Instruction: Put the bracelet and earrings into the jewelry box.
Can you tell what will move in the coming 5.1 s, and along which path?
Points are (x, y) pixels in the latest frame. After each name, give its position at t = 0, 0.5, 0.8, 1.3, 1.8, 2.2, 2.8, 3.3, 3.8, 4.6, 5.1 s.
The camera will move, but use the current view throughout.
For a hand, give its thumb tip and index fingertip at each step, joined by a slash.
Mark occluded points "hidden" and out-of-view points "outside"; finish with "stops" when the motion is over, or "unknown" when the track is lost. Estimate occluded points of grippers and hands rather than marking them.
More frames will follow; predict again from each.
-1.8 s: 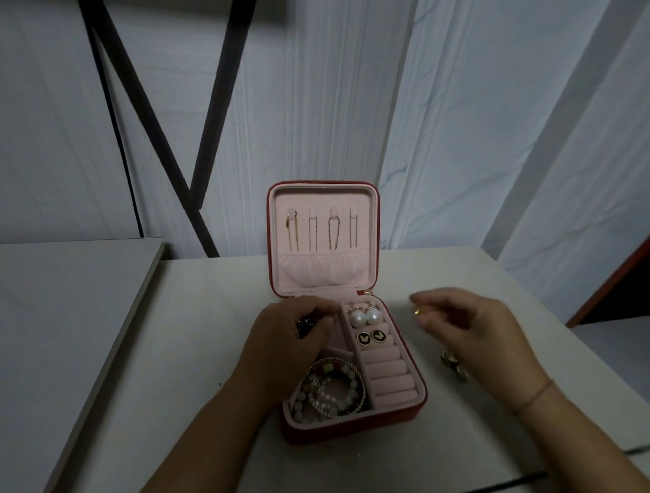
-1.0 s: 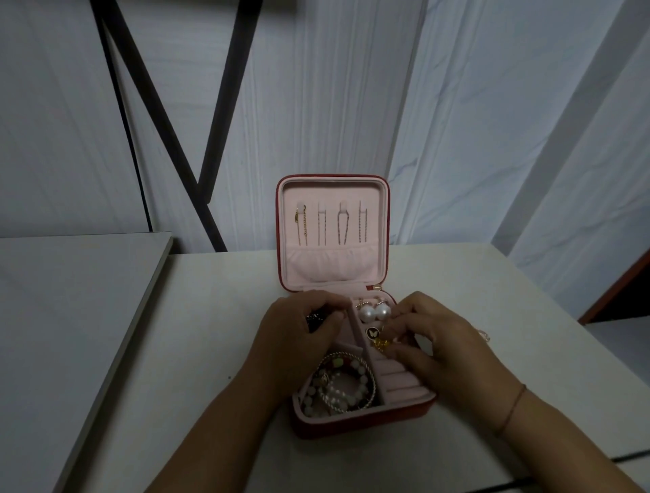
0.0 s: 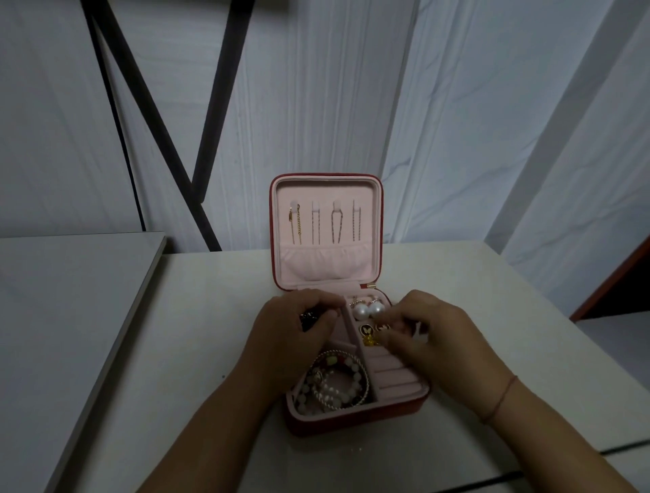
yellow-gold cluster earring: hidden (457, 339) (449, 340) (392, 326) (385, 336) stops
thin rose-gold ring: hidden hidden hidden hidden hidden hidden (470, 328) (469, 331) (422, 346) (383, 384) (386, 385)
right hand: (379, 335)/(377, 330) (460, 344)/(458, 333) (443, 341)/(459, 345) (391, 331)/(388, 322) (392, 335)/(378, 333) (457, 314)/(445, 305) (463, 332)/(462, 327) (466, 340)/(477, 337) (412, 350)/(424, 348) (381, 388)/(393, 396) (452, 342)/(449, 340)

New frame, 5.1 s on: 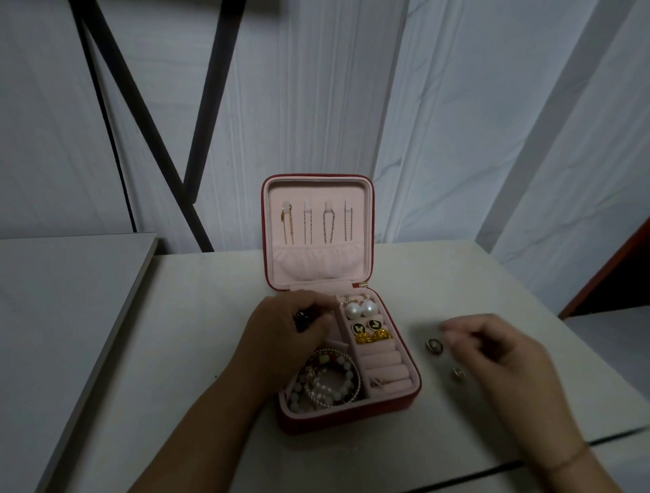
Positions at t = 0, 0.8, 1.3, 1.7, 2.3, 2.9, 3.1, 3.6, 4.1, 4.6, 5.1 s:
silver band ring: (434, 347) (432, 343) (431, 340) (425, 335) (424, 329) (399, 369) (396, 373) (396, 375) stops
pale heart-shaped stud earring: hidden hidden hidden hidden hidden hidden hidden hidden hidden (444, 327) (425, 322)
right hand: (441, 339)/(439, 337) (421, 347)/(423, 337) (428, 340)/(437, 345) (425, 331)/(421, 334) (424, 345)/(422, 339) (399, 381)/(391, 366) (402, 382)/(413, 382) (400, 391)/(393, 379) (395, 381)/(393, 376) (444, 334)/(440, 328) (419, 325)/(414, 322)

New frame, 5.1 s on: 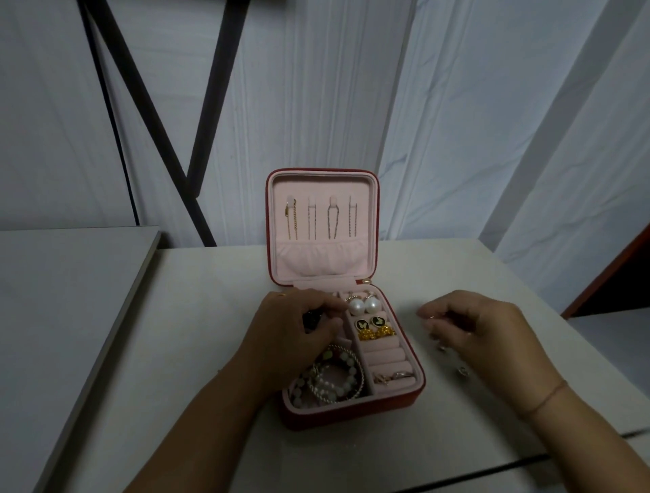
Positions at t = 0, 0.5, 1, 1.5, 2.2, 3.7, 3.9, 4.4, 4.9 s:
pale heart-shaped stud earring: (430, 319) (388, 344) (380, 349) (375, 346) (371, 350) stops
pale heart-shaped stud earring: (442, 347) hidden hidden hidden hidden (437, 342) (434, 327) (386, 351) (385, 346)
right hand: (424, 322)/(418, 319) (394, 357)/(378, 336) (385, 358)/(374, 345) (373, 347)/(385, 355) (382, 353)/(365, 345) (431, 348)/(436, 347) (430, 333)/(432, 337) (380, 353)/(384, 343) (385, 346)/(385, 341)

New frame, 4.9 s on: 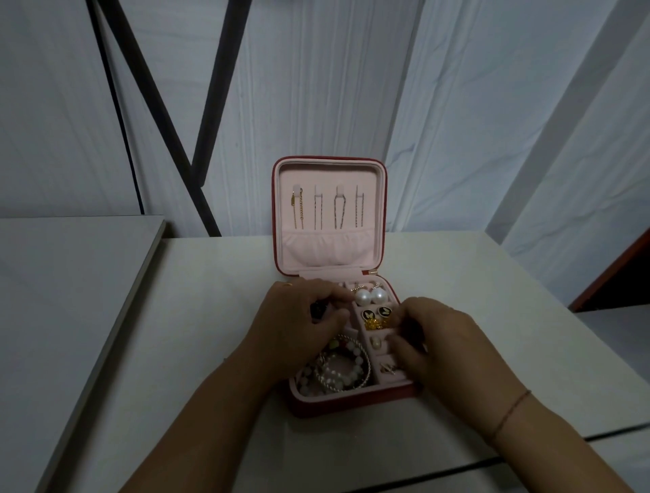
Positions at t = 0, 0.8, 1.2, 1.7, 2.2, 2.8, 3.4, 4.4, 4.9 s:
round gold stud earring: (469, 360) (469, 360) (469, 358) (389, 347) (384, 345) (381, 351) stops
right hand: (391, 336)/(392, 331) (486, 341)/(485, 331) (454, 366)/(461, 361) (387, 349)/(381, 350) (384, 343)/(383, 349) (381, 344)/(377, 346) (383, 358)/(381, 347) (389, 358)/(377, 358) (463, 357)/(465, 332)

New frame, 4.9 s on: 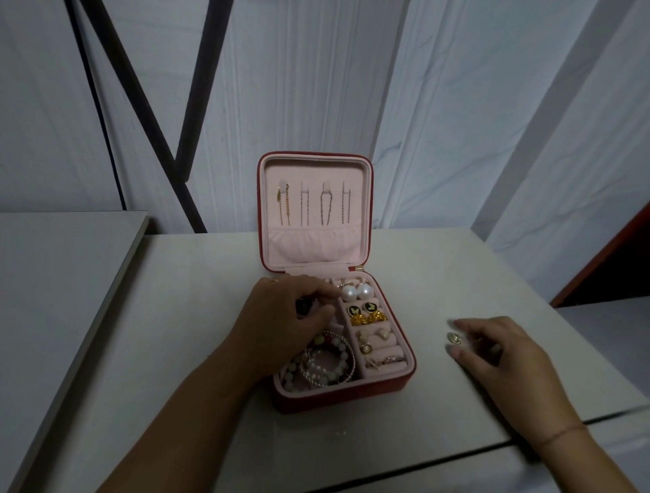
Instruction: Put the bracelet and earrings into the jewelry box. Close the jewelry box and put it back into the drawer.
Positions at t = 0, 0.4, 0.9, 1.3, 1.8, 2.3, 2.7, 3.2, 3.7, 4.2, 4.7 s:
red jewelry box with pink lining: (328, 284) (328, 284) (328, 284) (328, 284) (328, 284) (328, 284) (328, 284) (328, 283) (341, 297) (350, 337) (340, 327)
round gold stud earring: (454, 338) (447, 329) (388, 339) (377, 342) (381, 341) (379, 345) (381, 345) (381, 345) (381, 345) hidden hidden
left hand: (332, 304)/(343, 286) (331, 304)/(343, 286) (332, 304)/(344, 286) (331, 304)/(343, 285) (332, 303)/(343, 285) (333, 303)/(344, 286) (334, 301)/(344, 283) (273, 230)/(242, 212) (260, 240)/(330, 250) (324, 299)/(297, 271) (355, 304)/(316, 257)
right hand: (447, 351)/(449, 327) (444, 332)/(439, 332) (385, 347)/(383, 340) (381, 346)/(372, 339) (385, 335)/(382, 337) (379, 331)/(383, 339) (379, 331)/(402, 325) (376, 211)/(354, 212) (422, 216)/(377, 217) (434, 310)/(392, 306) (393, 296)/(376, 256)

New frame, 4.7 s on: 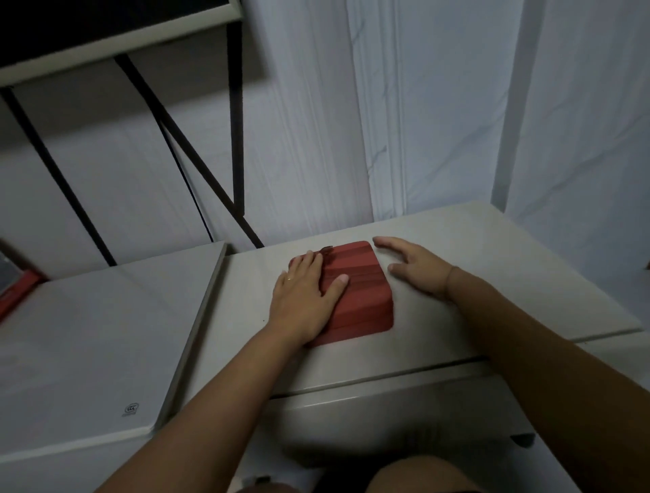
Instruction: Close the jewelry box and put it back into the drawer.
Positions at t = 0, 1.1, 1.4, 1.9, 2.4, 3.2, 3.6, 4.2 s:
left hand: (342, 272)/(320, 247) (343, 276)/(322, 248) (343, 275)/(321, 248) (343, 274)/(320, 250) (317, 260)/(315, 247) (321, 341)/(295, 338) (311, 336)/(301, 344) (319, 369)/(304, 367)
right hand: (390, 267)/(375, 240) (376, 251)/(374, 256) (392, 264)/(389, 268) (401, 318)/(404, 323) (318, 342)/(323, 345) (316, 315)/(328, 284) (321, 316)/(334, 285) (323, 316)/(336, 286)

